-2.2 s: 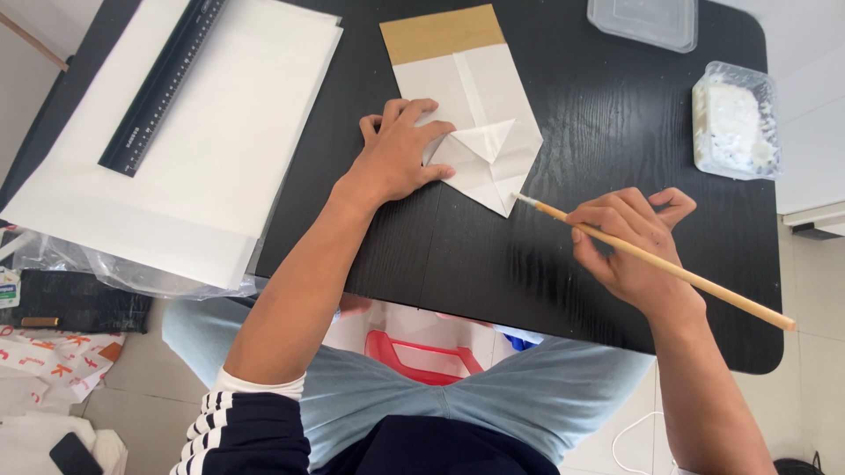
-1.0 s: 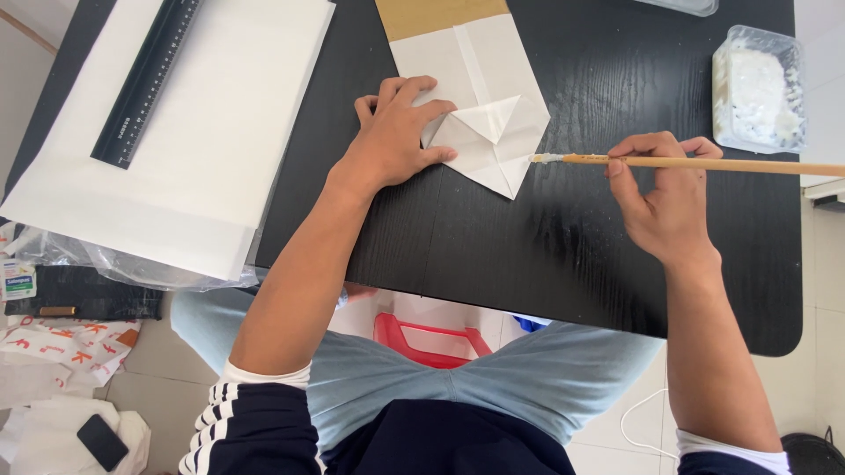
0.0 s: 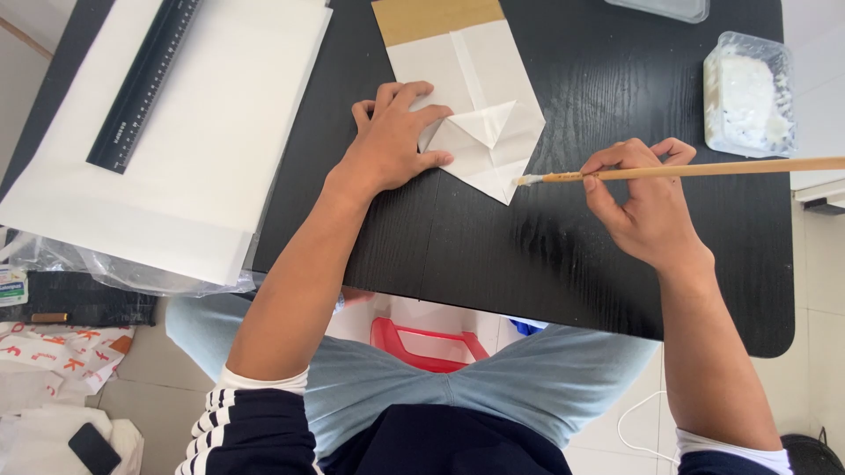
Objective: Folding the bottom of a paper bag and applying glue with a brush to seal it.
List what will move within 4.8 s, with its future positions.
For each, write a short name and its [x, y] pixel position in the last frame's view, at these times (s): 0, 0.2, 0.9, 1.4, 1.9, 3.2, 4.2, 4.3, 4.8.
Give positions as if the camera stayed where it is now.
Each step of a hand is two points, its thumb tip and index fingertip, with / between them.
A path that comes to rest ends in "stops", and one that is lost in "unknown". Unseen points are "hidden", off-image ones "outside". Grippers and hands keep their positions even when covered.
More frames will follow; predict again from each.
wooden-handled glue brush: [681, 170] [696, 169] [703, 178] [691, 194] [675, 193] [657, 204] [655, 204] [654, 198] [638, 179]
right hand: [587, 175]/[587, 179] [599, 162]/[599, 168] [606, 161]/[613, 167] [594, 177]/[594, 171] [596, 184]/[606, 181] [581, 192]/[587, 195] [587, 194]/[593, 197] [582, 186]/[586, 186] [551, 168]/[550, 174]

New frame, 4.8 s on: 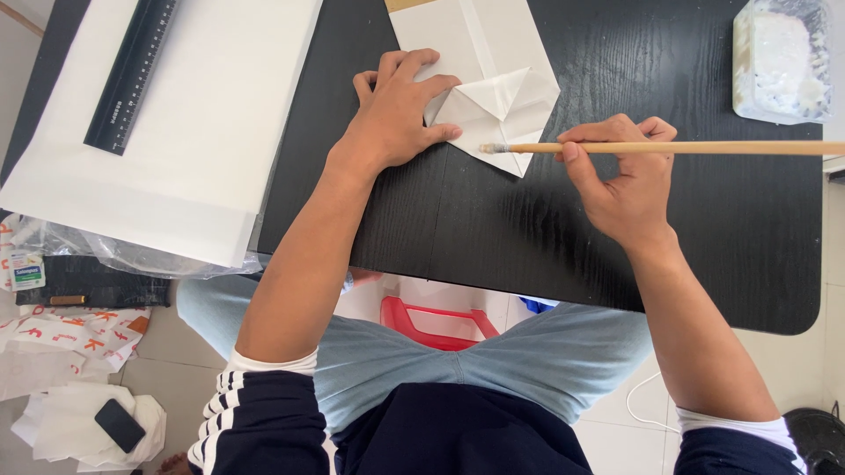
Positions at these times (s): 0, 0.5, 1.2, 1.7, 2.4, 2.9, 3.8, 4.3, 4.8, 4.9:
wooden-handled glue brush: [664, 148] [675, 171] [699, 175] [746, 150] [806, 120] [784, 121] stops
right hand: [567, 139]/[565, 145] [588, 157]/[583, 175] [602, 144]/[600, 159] [699, 133]/[693, 143] [792, 108]/[801, 96] [786, 145]/[812, 92] [574, 216]/[528, 193] [561, 203]/[520, 169] [526, 168]/[547, 172] [520, 174]/[542, 179]

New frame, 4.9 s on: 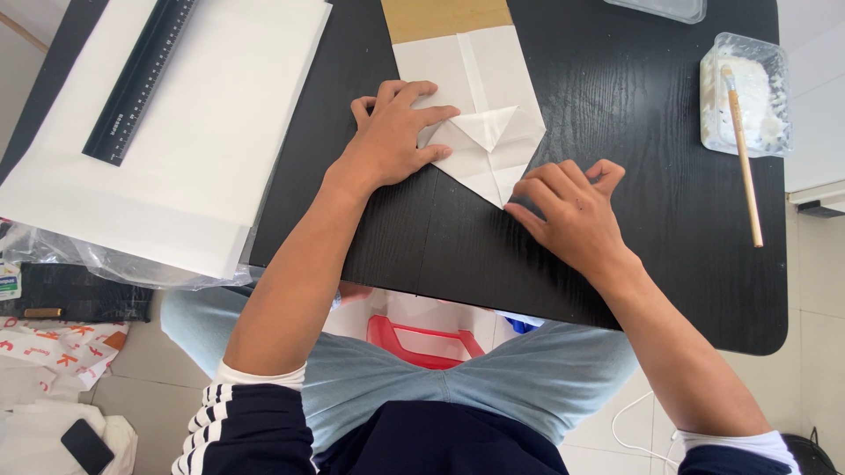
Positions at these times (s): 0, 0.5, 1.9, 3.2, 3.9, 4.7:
white paper bag with brown band: [466, 90] [465, 89] [493, 104] [496, 96] stops
left hand: [446, 151]/[456, 118] [459, 153]/[476, 115] [466, 164]/[490, 136] [465, 154]/[475, 131] [521, 261]/[513, 215] [550, 261]/[539, 201]
right hand: [506, 195]/[526, 200] [513, 186]/[526, 201] [517, 183]/[519, 180] [501, 159]/[505, 158] [500, 156]/[502, 153] [501, 152]/[503, 132]

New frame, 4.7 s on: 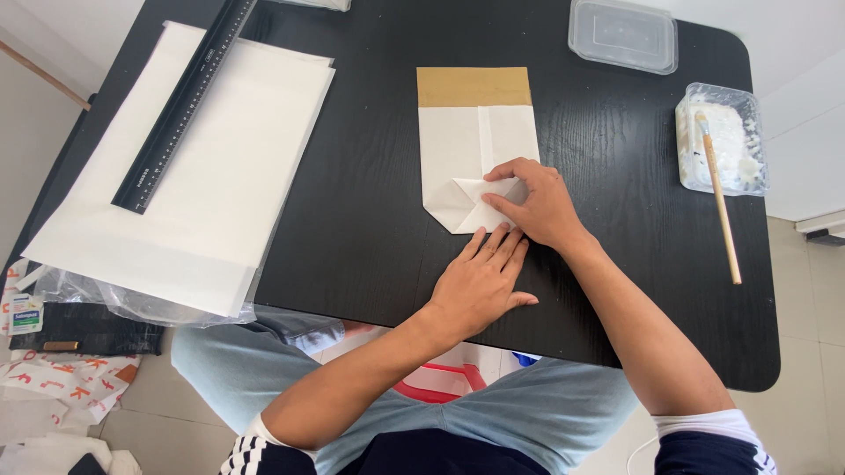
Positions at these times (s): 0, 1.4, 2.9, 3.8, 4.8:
left hand: [538, 300]/[526, 242] [507, 275]/[485, 222] [490, 233]/[490, 197] [480, 198]/[475, 184] [481, 202]/[475, 185]
right hand: [487, 198]/[488, 181] [482, 197]/[486, 186] [510, 181]/[503, 176] [487, 206]/[496, 183] [496, 200]/[508, 187]

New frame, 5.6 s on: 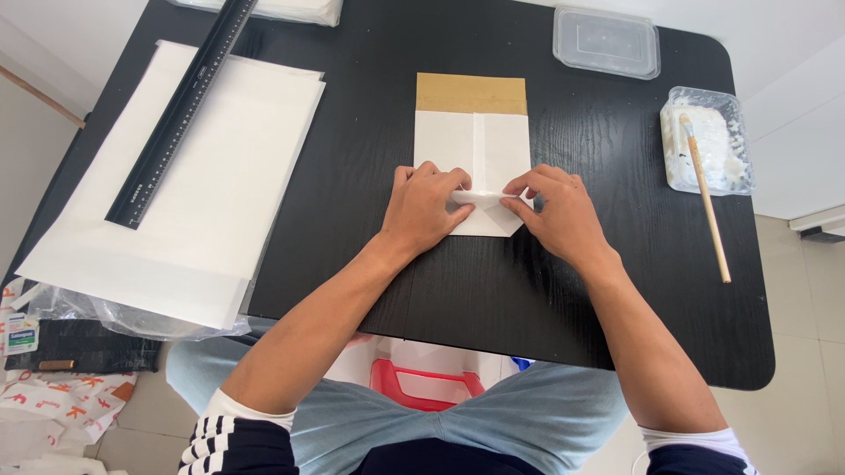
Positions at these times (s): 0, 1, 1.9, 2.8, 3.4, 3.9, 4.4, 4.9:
left hand: [471, 206]/[466, 190] [467, 207]/[470, 189] [467, 204]/[461, 185] [457, 226]/[451, 223] [448, 189]/[451, 188] [450, 211]/[447, 209] [446, 228]/[445, 224] [454, 203]/[451, 199]
right hand: [506, 201]/[507, 197] [508, 210]/[506, 201] [510, 206]/[508, 195] [502, 231]/[505, 227] [509, 197]/[509, 193] [504, 217]/[503, 211] [499, 230]/[502, 225] [505, 212]/[506, 204]

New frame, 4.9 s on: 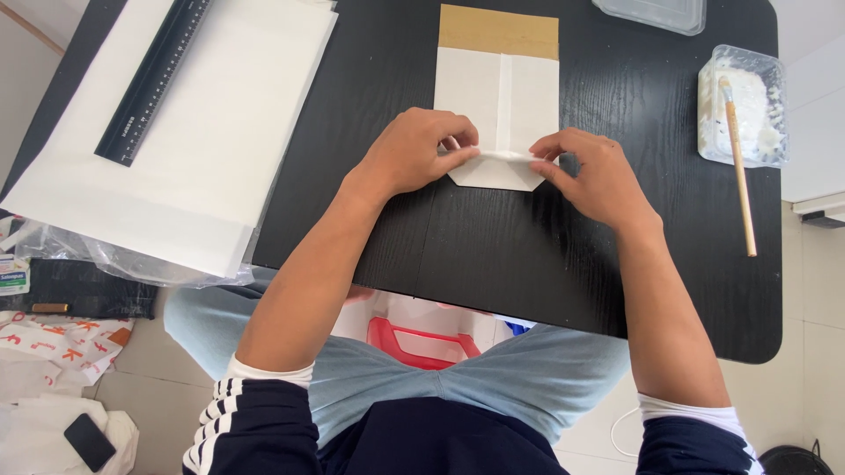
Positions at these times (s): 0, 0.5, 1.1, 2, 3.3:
white paper bag with brown band: [496, 98] [497, 98] [473, 198] [447, 306] [405, 292]
left hand: [477, 156]/[474, 152] [472, 165]/[466, 165] [461, 319]/[455, 298] [403, 276]/[376, 229] [341, 258]/[333, 271]
right hand: [529, 170]/[531, 161] [533, 175]/[534, 171] [543, 370]/[519, 357] [501, 381]/[488, 364] [471, 357]/[462, 346]

